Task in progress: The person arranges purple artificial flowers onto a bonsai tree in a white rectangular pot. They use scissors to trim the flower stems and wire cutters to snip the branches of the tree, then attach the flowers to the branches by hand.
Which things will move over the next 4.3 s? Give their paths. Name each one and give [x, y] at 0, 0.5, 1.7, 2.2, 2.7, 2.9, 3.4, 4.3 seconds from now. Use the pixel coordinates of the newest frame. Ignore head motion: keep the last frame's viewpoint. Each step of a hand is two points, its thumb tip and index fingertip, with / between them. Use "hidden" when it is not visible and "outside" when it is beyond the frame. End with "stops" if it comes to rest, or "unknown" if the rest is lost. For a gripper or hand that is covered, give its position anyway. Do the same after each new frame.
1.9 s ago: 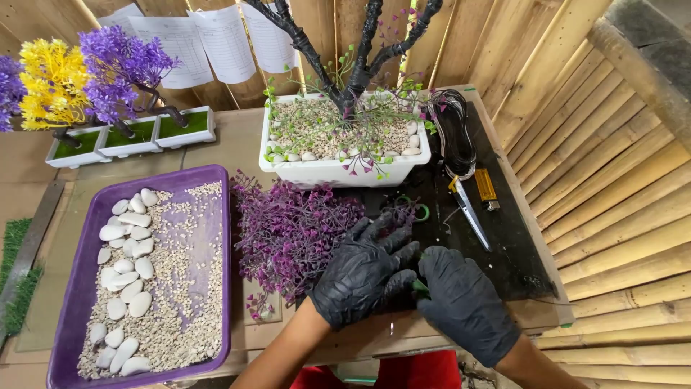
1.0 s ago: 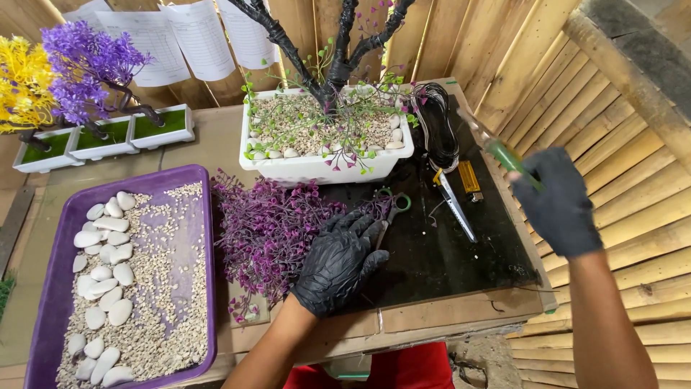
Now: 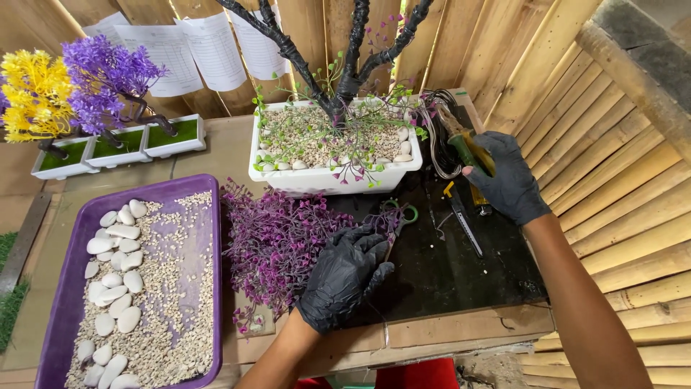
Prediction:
pliers with green and yellow handles: [462, 145] [473, 159] stops
left hand: [398, 266]/[393, 234] [393, 268]/[391, 249] stops
right hand: [459, 169]/[477, 136] [440, 229]/[439, 208] [487, 125]/[485, 131] [473, 108]/[475, 106] [452, 138]/[444, 131] [425, 145]/[421, 138] [432, 154]/[438, 109] [418, 143]/[415, 129]

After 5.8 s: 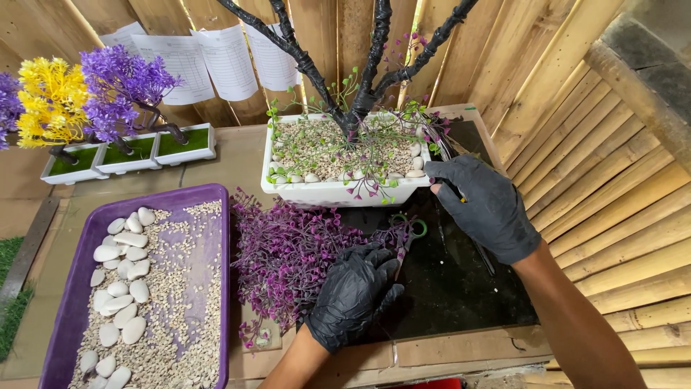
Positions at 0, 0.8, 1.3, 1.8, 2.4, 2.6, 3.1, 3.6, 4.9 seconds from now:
purple artificial flower sprig: [395, 233] [395, 233] [402, 231] [426, 243] hidden hidden hidden hidden [421, 256]
purple artificial flower sprig: hidden hidden hidden hidden hidden hidden [371, 252] [370, 265] [348, 298]
left hand: [400, 284]/[399, 262] [392, 270]/[397, 248] [367, 270]/[376, 238] [342, 269]/[357, 252] [345, 309]/[359, 277] [336, 311]/[355, 284] [341, 316]/[354, 284] [341, 275]/[341, 271] [337, 321]/[346, 317]
right hand: [437, 186]/[430, 168] [409, 248]/[403, 224] [434, 243]/[422, 230] [450, 258]/[454, 237] [368, 267]/[377, 270] [386, 252]/[390, 258] [409, 248]/[412, 241] [400, 271]/[405, 262] [444, 295]/[443, 290]

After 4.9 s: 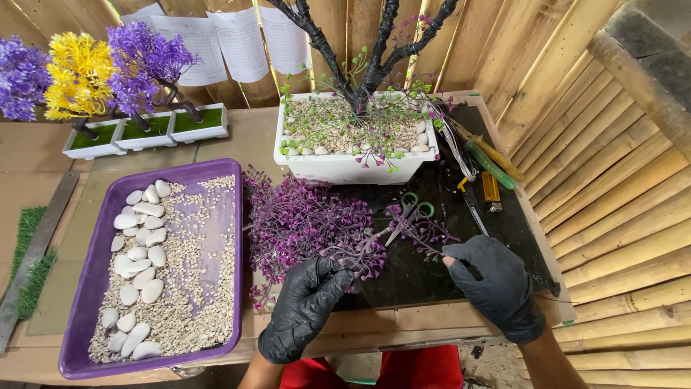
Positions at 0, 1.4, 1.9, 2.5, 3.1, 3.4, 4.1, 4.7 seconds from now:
purple artificial flower sprig: [358, 255] [403, 264] [448, 210] [527, 11] [493, 8] [482, 18] [465, 42] [453, 46]
small gray plastic stem piece: [430, 254] hidden [415, 263] stops
left hand: [348, 275]/[356, 273] [373, 278]/[383, 262] [437, 202]/[445, 189] [383, 46]/[383, 24] [391, 50]/[399, 32] [388, 59]/[391, 53] [387, 55]/[387, 49] [383, 50]/[388, 46]
right hand: [448, 259]/[447, 255] [442, 271]/[430, 263] [461, 218]/[445, 224] [465, 63]/[468, 55] [422, 32]/[432, 24] [435, 43]/[427, 37] [435, 36]/[432, 23] [428, 40]/[431, 20]

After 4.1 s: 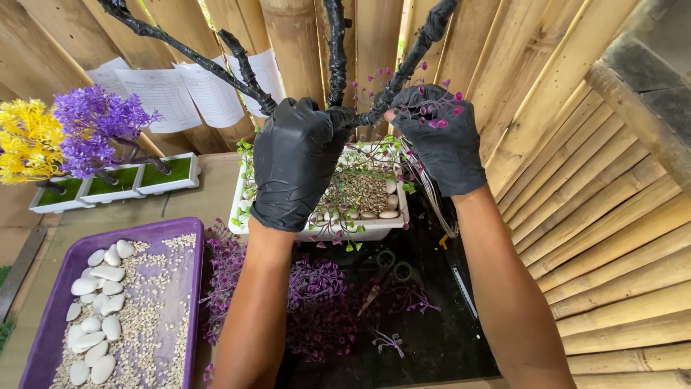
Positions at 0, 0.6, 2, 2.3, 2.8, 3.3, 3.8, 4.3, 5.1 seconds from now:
purple artificial flower sprig: [434, 106] [422, 108] [422, 117] [421, 124] [418, 140] [415, 140] [420, 135] [427, 131] [428, 145]
left hand: [344, 126]/[342, 122] [338, 122]/[342, 119] [345, 122]/[346, 120] [344, 115]/[342, 116] [349, 115]/[339, 117] [344, 111]/[334, 114] [341, 120]/[344, 101] [348, 119]/[342, 114] [347, 127]/[347, 114]
right hand: [400, 101]/[399, 84] [393, 104]/[398, 81] [379, 117]/[384, 105] [376, 117]/[381, 108] [373, 120]/[378, 118] [370, 119]/[377, 122] [361, 129]/[365, 113] [362, 134]/[364, 112] [397, 127]/[402, 93]

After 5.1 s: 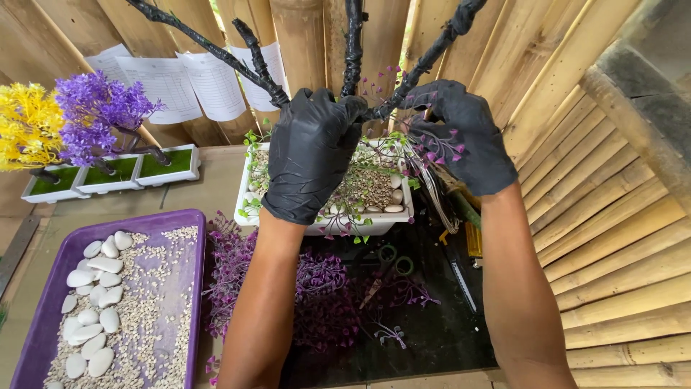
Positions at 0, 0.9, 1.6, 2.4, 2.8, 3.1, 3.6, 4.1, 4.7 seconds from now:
purple artificial flower sprig: hidden hidden [337, 299] [362, 300] [370, 304] [381, 326] [366, 327] [369, 352] [447, 360]
small gray plastic stem piece: [391, 334] [391, 334] [375, 308] hidden hidden hidden hidden hidden hidden
left hand: [359, 122]/[360, 110] [335, 294]/[328, 291] [331, 321]/[321, 311] [371, 335]/[360, 312] [368, 324]/[355, 316] [364, 329]/[352, 325] [348, 354]/[341, 363] [366, 367]/[361, 354] [361, 293]/[374, 274]
right hand: [407, 125]/[413, 92] [380, 332]/[368, 313] [377, 303]/[374, 290] [372, 295]/[373, 281] [378, 294]/[373, 284] [381, 298]/[366, 287] [417, 310]/[409, 268] [373, 346]/[369, 305] [383, 309]/[390, 295]

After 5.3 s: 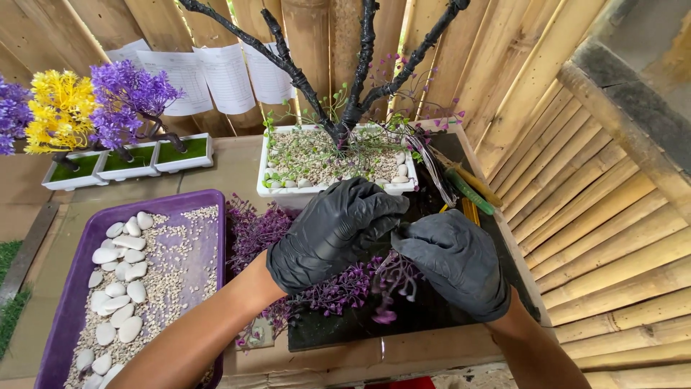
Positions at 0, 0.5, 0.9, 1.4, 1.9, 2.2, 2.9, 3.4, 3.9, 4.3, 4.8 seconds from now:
pliers with green and yellow handles: [463, 180] [463, 180] [463, 180] [463, 180] [463, 180] [463, 180] [463, 180] [463, 180] [459, 176] [464, 166] [510, 158]
purple artificial flower sprig: [393, 283] [392, 275] [412, 254] [416, 201] [414, 187] [415, 192] [409, 201] [400, 307] [392, 309] stops
left hand: [404, 228]/[400, 202] [397, 222]/[398, 213] [405, 179]/[401, 183] [381, 107]/[382, 93] [394, 103]/[388, 88] [394, 103]/[390, 90] [388, 107]/[382, 81] [394, 100]/[391, 85] [390, 95]/[389, 85] [385, 98]/[389, 82] [388, 102]/[389, 80]
right hand: [402, 260]/[396, 229] [407, 250]/[401, 223] [390, 203]/[403, 179] [403, 129]/[407, 139] [415, 114]/[417, 127] [412, 120]/[421, 139] [401, 133]/[414, 154] [367, 252]/[370, 252] [455, 199]/[464, 184] [466, 187]/[475, 171] [506, 184]/[517, 178]

